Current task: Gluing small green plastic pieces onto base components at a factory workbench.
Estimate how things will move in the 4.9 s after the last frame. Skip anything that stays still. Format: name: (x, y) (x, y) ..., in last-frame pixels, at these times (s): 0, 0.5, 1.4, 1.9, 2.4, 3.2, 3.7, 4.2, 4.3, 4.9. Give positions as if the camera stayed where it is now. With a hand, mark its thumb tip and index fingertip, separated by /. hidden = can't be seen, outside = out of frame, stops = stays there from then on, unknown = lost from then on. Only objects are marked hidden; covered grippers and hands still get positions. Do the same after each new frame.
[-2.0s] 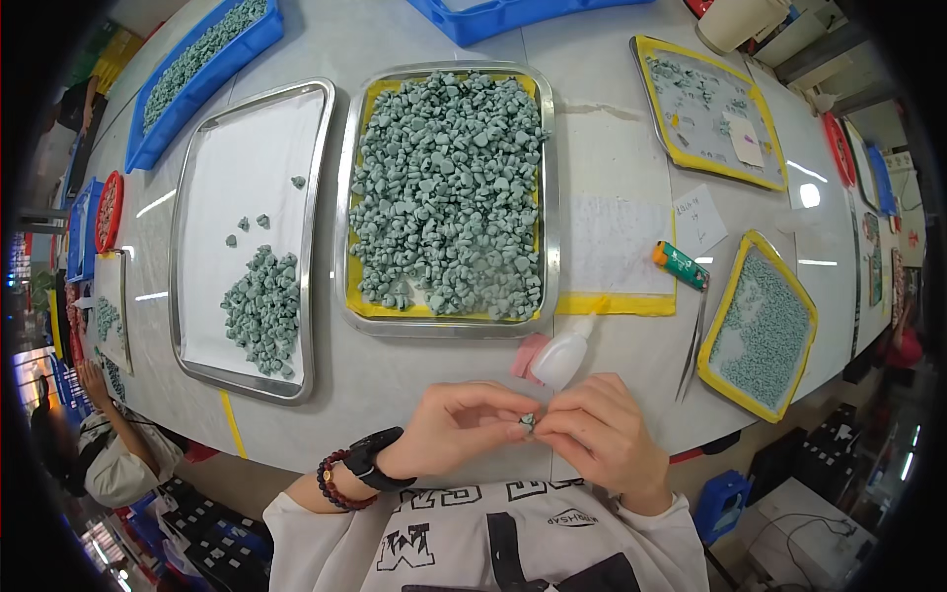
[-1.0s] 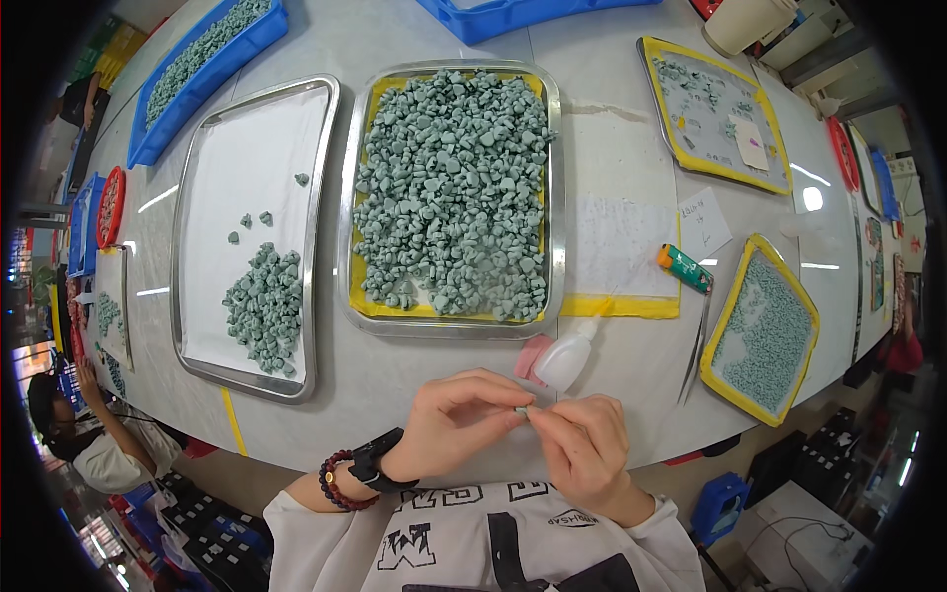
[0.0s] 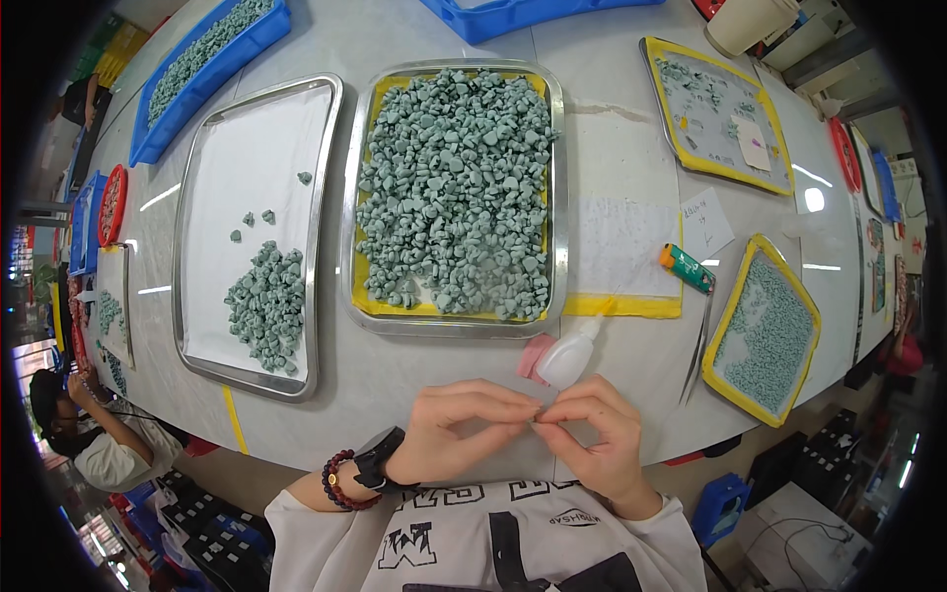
white glue bottle with yellow nozzle: (568, 358) (568, 358) (568, 358) (568, 358) (595, 393) (670, 444) (658, 481) (619, 469) (618, 468) (614, 462)
left hand: (510, 427)/(529, 413) (504, 421)/(528, 408) (504, 416)/(525, 401) (440, 374)/(453, 357) (405, 309)/(399, 296) (405, 300)/(407, 295) (505, 415)/(521, 408) (510, 413)/(524, 384) (512, 416)/(524, 385) (514, 422)/(527, 389)
right hand: (543, 425)/(549, 416) (541, 422)/(549, 415) (540, 414)/(545, 407) (552, 410)/(564, 391) (554, 411)/(593, 352) (644, 468)/(647, 393) (625, 514)/(615, 435) (599, 494)/(562, 427) (596, 488)/(562, 427) (581, 480)/(559, 427)

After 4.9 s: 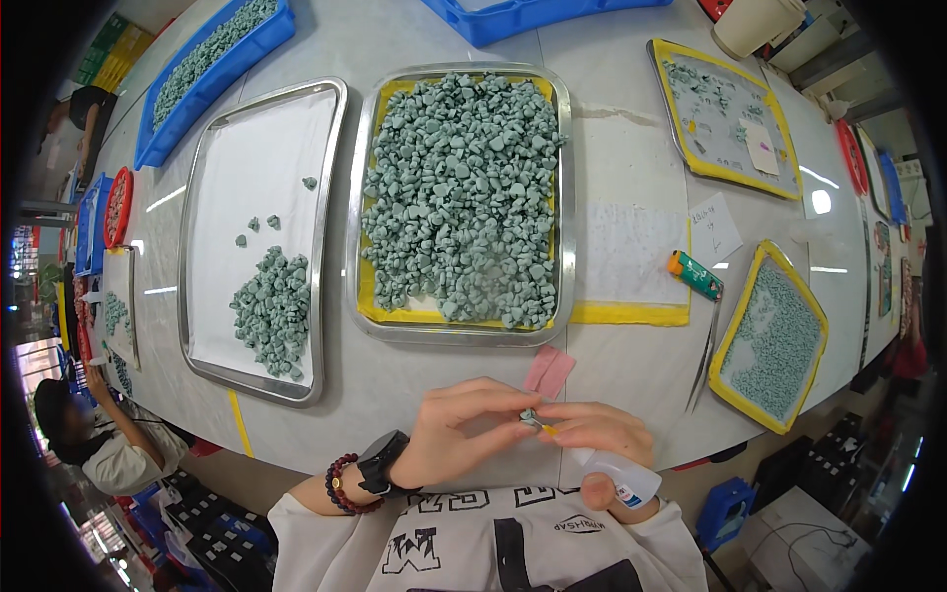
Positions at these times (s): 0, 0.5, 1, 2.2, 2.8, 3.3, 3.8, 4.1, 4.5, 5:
white glue bottle with yellow nozzle: (618, 474) (619, 473) (625, 475) (597, 375) stops
green plastic base component: (528, 417) (526, 417) (523, 418) (514, 405) (530, 417) (531, 414) (527, 413) (529, 420) (531, 423) (506, 393)
tiny green plastic piece: hidden hidden hidden hidden hidden hidden hidden hidden (540, 422) (548, 382)
left hand: (519, 429)/(533, 397) (517, 430)/(533, 397) (514, 430)/(531, 399) (513, 422)/(527, 391) (520, 431)/(537, 401) (524, 432)/(540, 398) (522, 429)/(538, 395) (521, 435)/(540, 401) (521, 439)/(542, 407) (505, 409)/(516, 370)
right hand: (585, 490)/(564, 436) (587, 490)/(563, 438) (584, 484)/(563, 438) (749, 348)/(753, 346) (554, 434)/(553, 429) (552, 424)/(554, 417) (545, 422)/(549, 416) (545, 429)/(551, 422) (545, 427)/(551, 423) (591, 408)/(592, 397)

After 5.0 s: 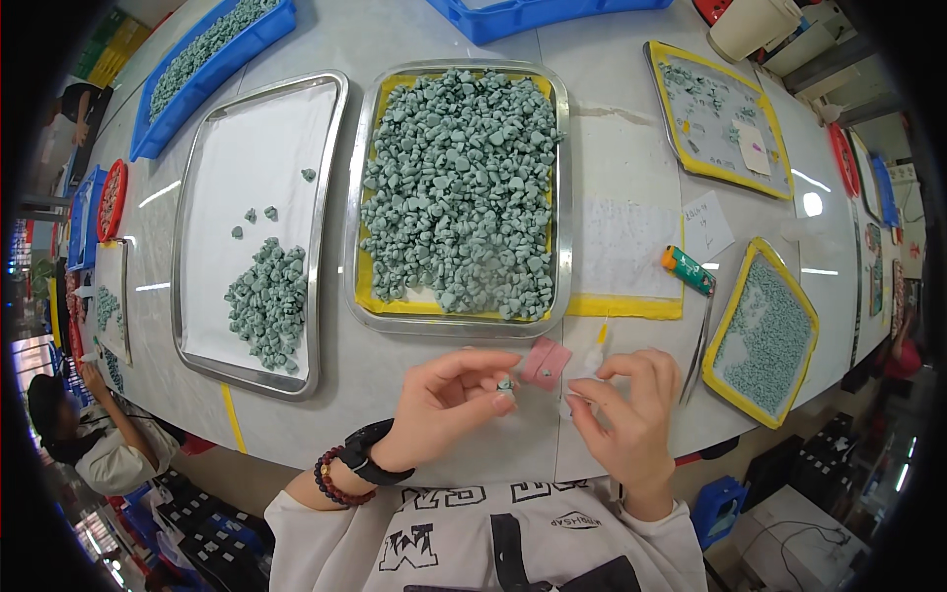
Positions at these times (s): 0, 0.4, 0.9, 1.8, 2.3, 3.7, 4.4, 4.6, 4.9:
small pink pad: (545, 363) (545, 357) (533, 385) stops
green plastic base component: (505, 385) (517, 394) (525, 414) (531, 418) (534, 420) (529, 420) (528, 417) (524, 417) hidden
tiny green plastic piece: (546, 374) (544, 389) (542, 409) hidden hidden hidden hidden hidden hidden
left hand: (504, 401)/(514, 362) (516, 411)/(526, 374) (519, 426)/(538, 400) (521, 430)/(532, 428) (518, 424)/(533, 419) (513, 426)/(534, 406) (508, 423)/(530, 402) (501, 420)/(524, 406) (320, 312)/(317, 285)
right hand: (588, 401)/(589, 389) (561, 385)/(557, 374) (556, 419)/(561, 409) (546, 434)/(535, 420) (548, 430)/(552, 421) (551, 427)/(548, 422) (547, 419)/(551, 416) (545, 418)/(547, 412) (590, 416)/(615, 365)

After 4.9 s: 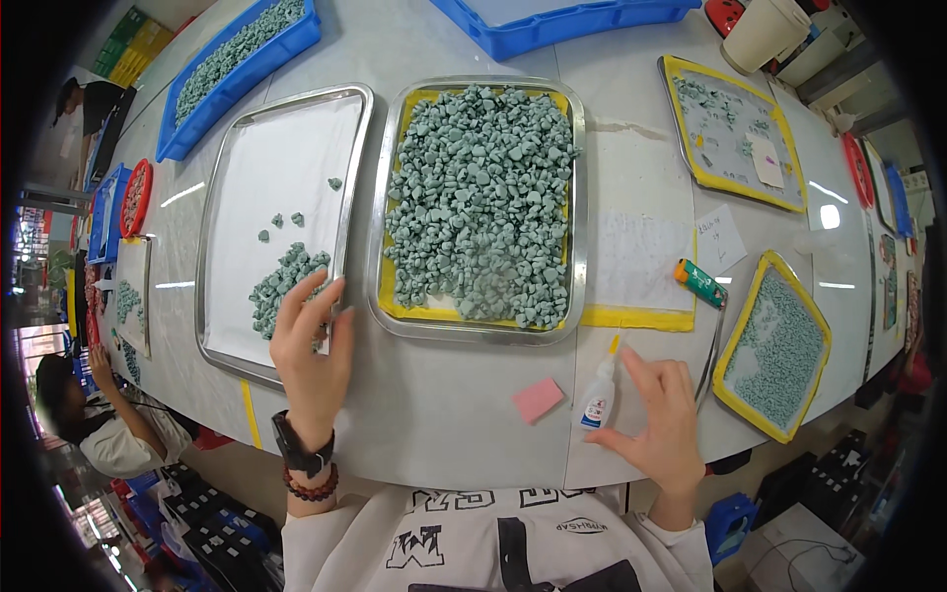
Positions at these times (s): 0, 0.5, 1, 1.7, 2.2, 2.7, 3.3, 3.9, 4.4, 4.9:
white glue bottle with yellow nozzle: (598, 398) (615, 406) (675, 451) (642, 459) (632, 459) (629, 460) (626, 458) (620, 453) (623, 452) (604, 393)
left hand: (342, 313)/(340, 287) (458, 314)/(462, 305) (435, 307)/(440, 288) (525, 412)/(544, 391) (520, 413)/(541, 388) (524, 415)/(544, 388) (529, 420)/(548, 390) (529, 422)/(549, 391) (528, 421)/(549, 390) (525, 413)/(540, 382)
right hand: (599, 423)/(625, 373) (585, 421)/(619, 371) (668, 493)/(663, 397) (637, 489)/(593, 419) (619, 483)/(571, 422) (619, 487)/(571, 424) (608, 489)/(567, 424) (595, 481)/(561, 420) (602, 476)/(564, 417) (627, 371)/(621, 343)

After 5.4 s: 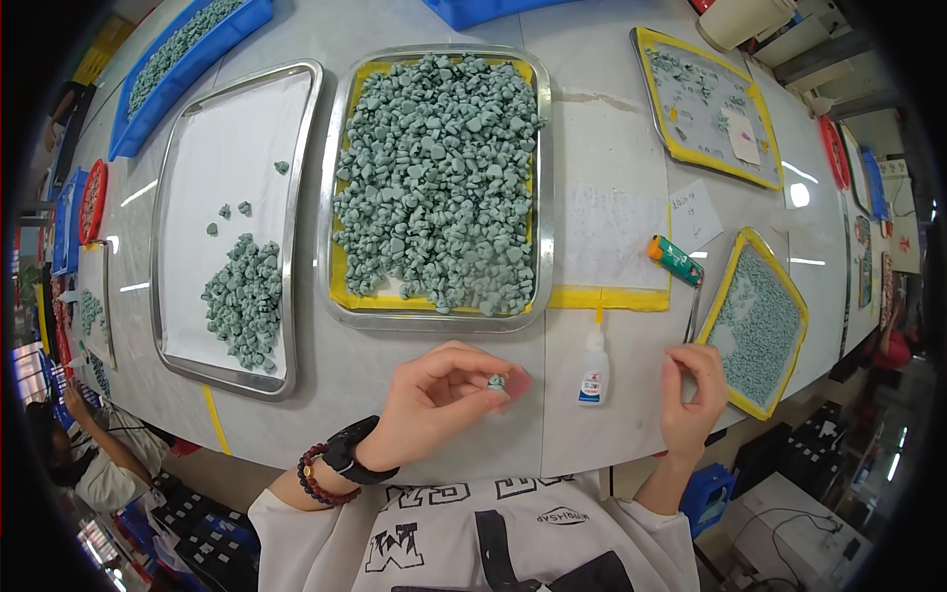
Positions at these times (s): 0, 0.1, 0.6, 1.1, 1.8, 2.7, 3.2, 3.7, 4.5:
green plastic base component: (498, 389) (498, 390) (500, 394) (499, 394) (523, 427) (525, 438) (524, 433) (519, 430) (521, 423)
right hand: (665, 369)/(670, 353) (677, 389)/(681, 376) (640, 423)/(644, 415) (652, 452)/(658, 442) (537, 430)/(542, 430) (537, 431)/(545, 431) (537, 430)/(546, 427) (536, 431)/(541, 426) (533, 428)/(538, 424)

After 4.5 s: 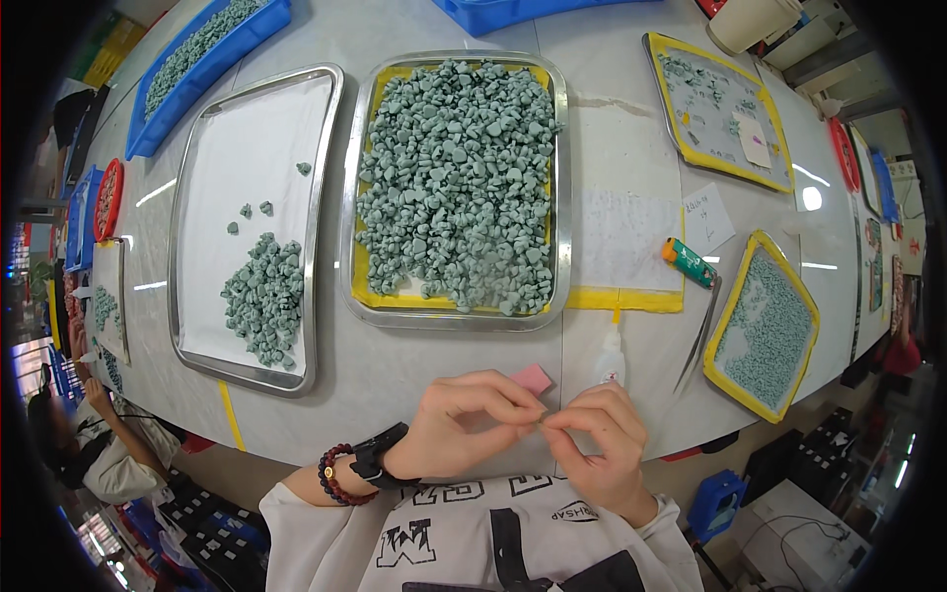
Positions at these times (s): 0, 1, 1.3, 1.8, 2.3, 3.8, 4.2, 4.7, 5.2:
white glue bottle with yellow nozzle: (610, 361) (610, 361) (610, 361) (680, 443) (647, 451) (626, 456) (630, 457) (622, 427) (618, 376)
green plastic base component: hidden hidden hidden (400, 278) hidden (531, 406) (530, 406) (522, 398) (518, 399)
left hand: (519, 430)/(529, 426) (495, 424)/(519, 411) (304, 295)/(303, 274) (390, 289)/(401, 261) (513, 396)/(534, 378) (521, 422)/(538, 393) (521, 423)/(539, 391) (520, 417)/(536, 390) (509, 413)/(525, 385)
right hand: (551, 428)/(557, 422) (553, 432)/(560, 423) (615, 396)/(657, 355) (626, 454)/(669, 394) (646, 488)/(592, 412) (593, 461)/(565, 423) (600, 465)/(570, 424) (581, 410)/(595, 375) (751, 370)/(756, 363)

